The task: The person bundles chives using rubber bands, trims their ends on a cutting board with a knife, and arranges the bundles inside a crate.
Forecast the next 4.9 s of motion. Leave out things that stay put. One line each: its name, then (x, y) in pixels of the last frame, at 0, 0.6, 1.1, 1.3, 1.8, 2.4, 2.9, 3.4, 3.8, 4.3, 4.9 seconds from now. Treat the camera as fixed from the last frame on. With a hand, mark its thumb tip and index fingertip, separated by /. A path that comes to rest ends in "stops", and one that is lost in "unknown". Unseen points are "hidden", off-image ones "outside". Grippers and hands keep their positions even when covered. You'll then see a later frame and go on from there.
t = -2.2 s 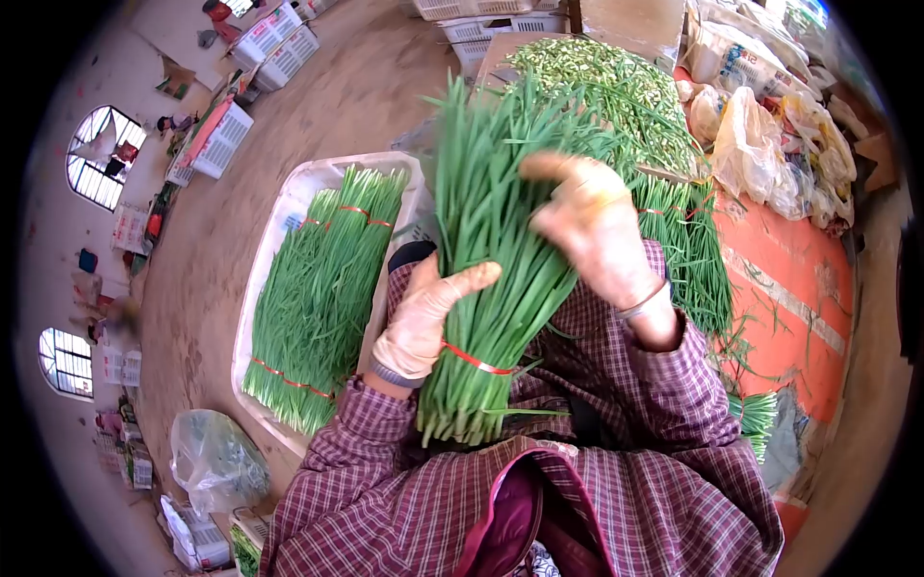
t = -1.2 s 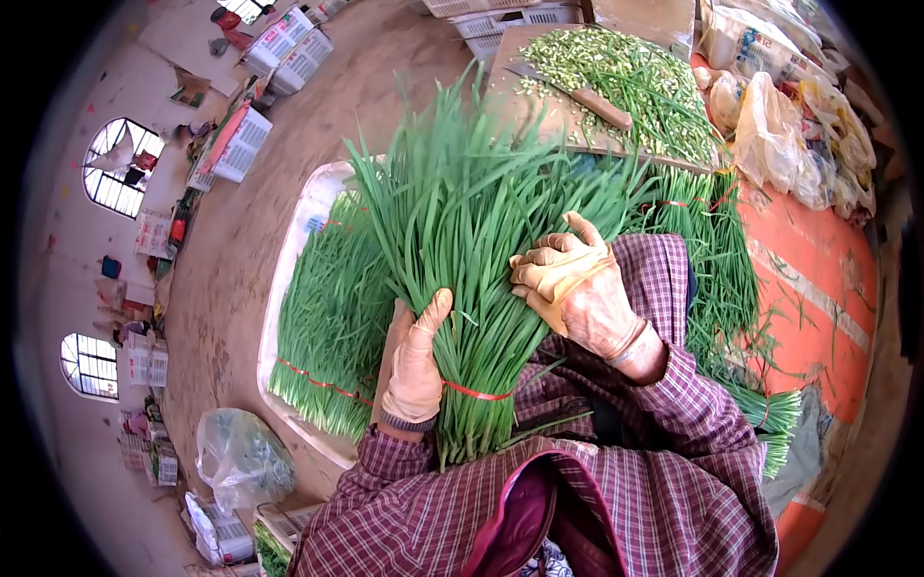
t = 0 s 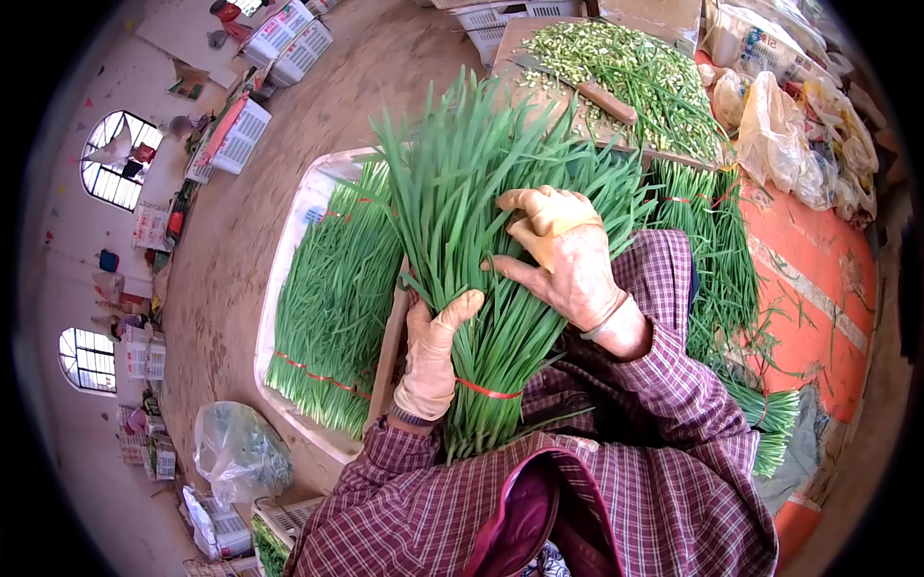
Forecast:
trimmed chive bundle with red band: (494, 288) (492, 286) (493, 288) (493, 288) (502, 279) (499, 277) (514, 275) (505, 289) (499, 288) (487, 294) (495, 288)
right hand: (498, 265)/(505, 223) (509, 251)/(510, 232) (507, 262)/(498, 239) (508, 263)/(504, 248) (587, 169)/(584, 162) (536, 226)/(532, 238) (484, 178)/(501, 186) (509, 249)/(521, 226) (552, 269)/(565, 262) (502, 330)/(512, 319) (475, 408)/(476, 409)

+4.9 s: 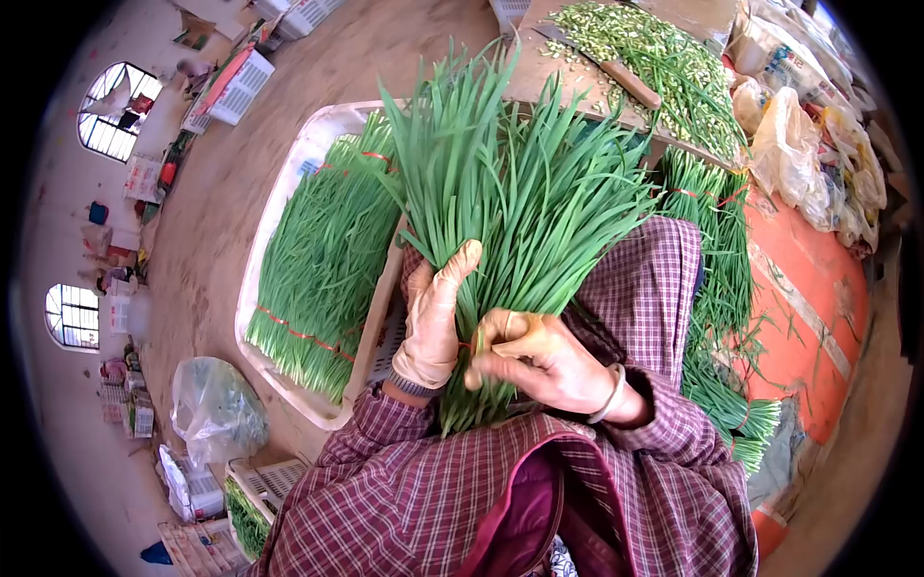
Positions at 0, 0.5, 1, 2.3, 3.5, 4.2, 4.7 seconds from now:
trimmed chive bundle with red band: (505, 252) (497, 256) (505, 236) (507, 246) hidden (521, 248) (525, 244)
right hand: (476, 380)/(475, 382) (522, 247)/(518, 225) (510, 372)/(509, 357) (632, 128)/(624, 130) (621, 169)/(616, 165) (611, 196)/(614, 192) (604, 195)/(599, 189)

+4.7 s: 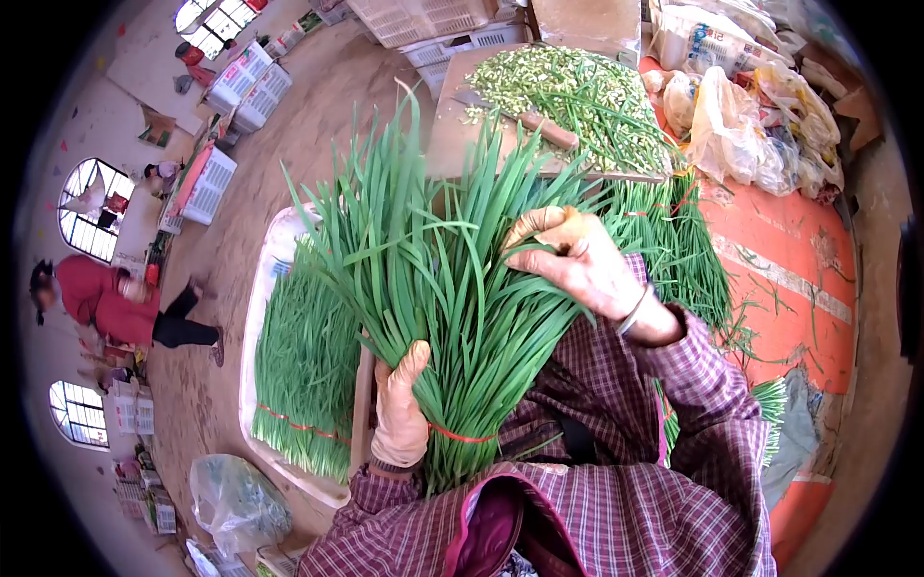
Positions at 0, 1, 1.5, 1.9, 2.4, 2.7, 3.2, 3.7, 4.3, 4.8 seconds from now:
trimmed chive bundle with red band: (459, 325) (475, 318) (437, 304) (433, 285) (430, 224) (397, 253) (346, 297) (422, 380) (413, 377) (413, 383)
left hand: (416, 347)/(421, 315) (454, 346)/(457, 330) (400, 313)/(404, 282) (379, 245)/(420, 233) (154, 327)/(180, 212) (349, 278)/(366, 152) (325, 343)/(347, 251) (398, 385)/(427, 332) (381, 386)/(426, 349) (374, 387)/(421, 347)
right hand: (512, 268)/(509, 262) (535, 124)/(538, 138) (599, 158)/(616, 120) (462, 308)/(410, 258) (419, 203)/(443, 135) (415, 210)/(421, 159) (389, 279)/(387, 243) (497, 211)/(491, 189) (506, 275)/(516, 279) (480, 289)/(491, 300)

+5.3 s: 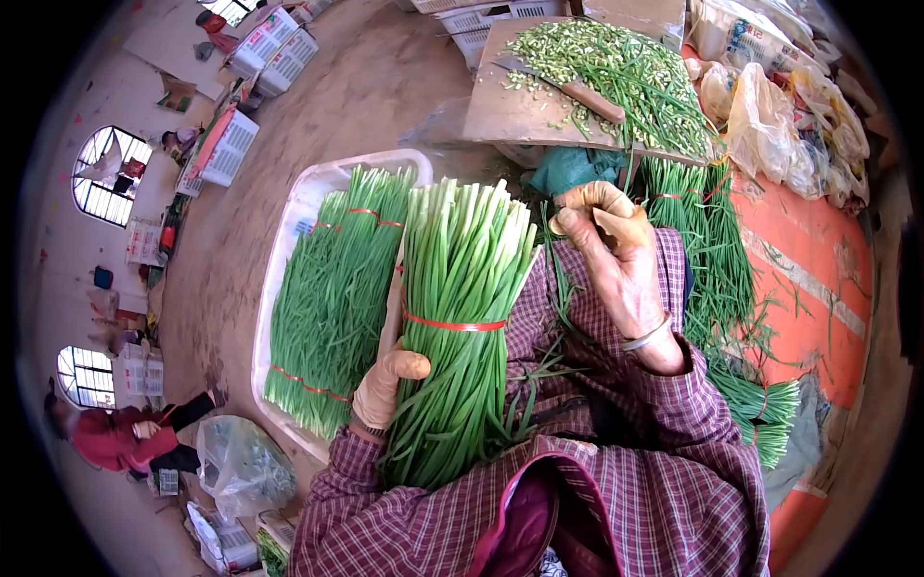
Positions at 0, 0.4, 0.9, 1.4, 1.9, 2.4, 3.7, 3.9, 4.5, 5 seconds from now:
trimmed chive bundle with red band: (453, 343) (453, 342) (457, 342) (452, 333) (445, 335) (442, 333) (453, 334) (457, 340) (433, 309) (427, 307)
left hand: (406, 340)/(455, 298) (400, 345)/(454, 304) (416, 347)/(468, 300) (407, 333)/(434, 288) (410, 345)/(421, 288) (420, 355)/(427, 288) (451, 368)/(452, 277) (453, 364)/(463, 279) (410, 327)/(410, 253) (417, 330)/(424, 258)
right hand: (559, 220)/(554, 225) (528, 278)/(526, 268) (527, 268)/(518, 249) (598, 170)/(600, 170) (621, 159)/(616, 162) (493, 242)/(505, 234) (504, 235)/(512, 240) (515, 234)/(517, 229) (638, 104)/(640, 107) (478, 208)/(484, 224)

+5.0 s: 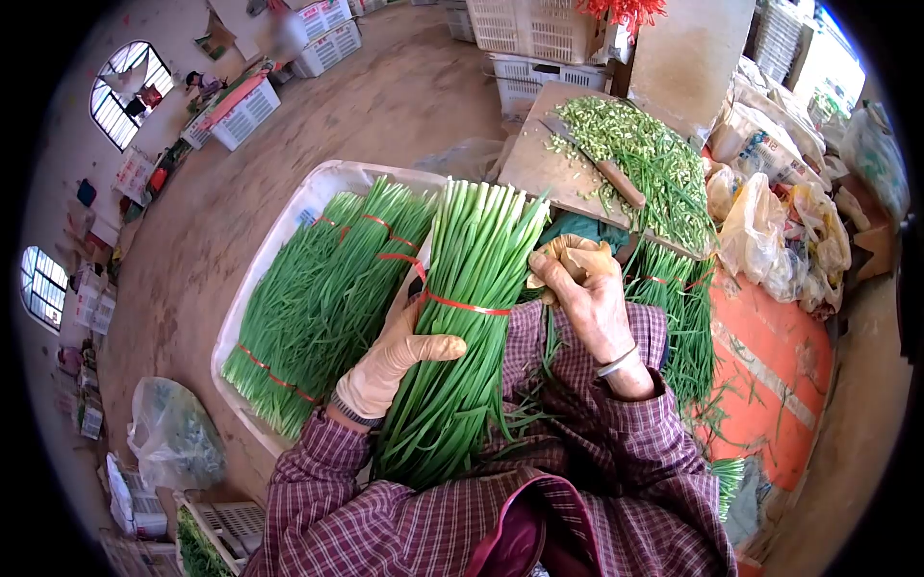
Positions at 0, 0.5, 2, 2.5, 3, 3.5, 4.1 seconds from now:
trimmed chive bundle with red band: (462, 329) (463, 339) (193, 206) (298, 242) (338, 271) (353, 267) (353, 265)
left hand: (459, 347)/(461, 283) (468, 361)/(452, 279) (201, 213)/(186, 165) (301, 223)/(299, 201) (352, 261)/(369, 236) (342, 217)/(342, 217) (335, 202)/(335, 207)
right hand: (539, 255)/(536, 269) (639, 176)/(644, 185) (523, 314)/(530, 314) (484, 285)/(483, 273) (380, 270)/(348, 215) (381, 278)/(363, 240) (382, 276)/(364, 241)

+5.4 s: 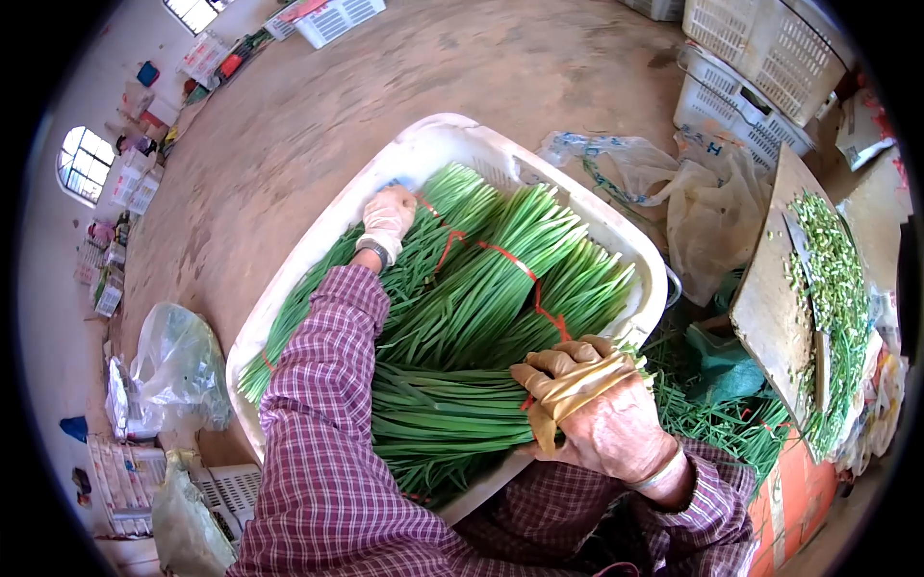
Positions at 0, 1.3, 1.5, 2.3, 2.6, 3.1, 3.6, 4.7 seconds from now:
trimmed chive bundle with red band: (491, 408) (636, 470) (599, 516) (470, 374) (507, 309) (577, 379) (639, 394) (639, 394)
untrimmed chive bundle with red band: hidden (763, 501) (763, 501) (763, 501) (763, 501) (763, 501) (766, 466) (814, 518)
left hand: (411, 200)/(404, 203) (544, 455)/(587, 306) (508, 446)/(523, 323) (454, 226)/(429, 148) (470, 242)/(446, 188) (439, 240)/(425, 192) (312, 330)/(288, 289) unknown
right hand: (532, 443)/(523, 370) (534, 450)/(533, 373) (604, 439)/(628, 355) (688, 471)/(699, 463) (681, 457)/(694, 436) (744, 512)/(764, 488) (775, 463)/(779, 464) (801, 540)/(810, 520)

